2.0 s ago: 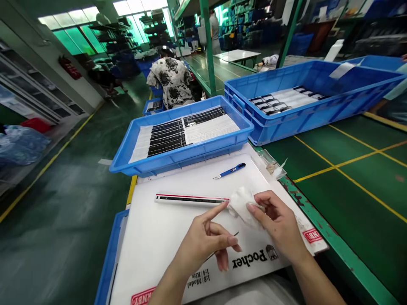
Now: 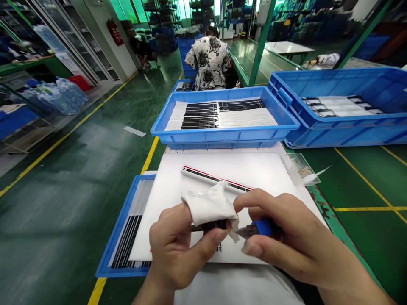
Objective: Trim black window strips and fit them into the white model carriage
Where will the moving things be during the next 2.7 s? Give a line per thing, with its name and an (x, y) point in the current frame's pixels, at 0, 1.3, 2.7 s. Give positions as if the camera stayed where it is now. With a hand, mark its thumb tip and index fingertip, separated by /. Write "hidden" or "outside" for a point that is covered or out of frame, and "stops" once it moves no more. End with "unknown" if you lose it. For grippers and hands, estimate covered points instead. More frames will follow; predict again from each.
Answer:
black window strip: (210, 225) (219, 232) (227, 232)
blue utility knife: (259, 229) (250, 228) (253, 229)
left hand: (229, 232)/(232, 218) (229, 241)/(229, 219) (231, 241)/(233, 215)
right hand: (238, 247)/(235, 222) (229, 255)/(241, 242) (229, 255)/(255, 243)

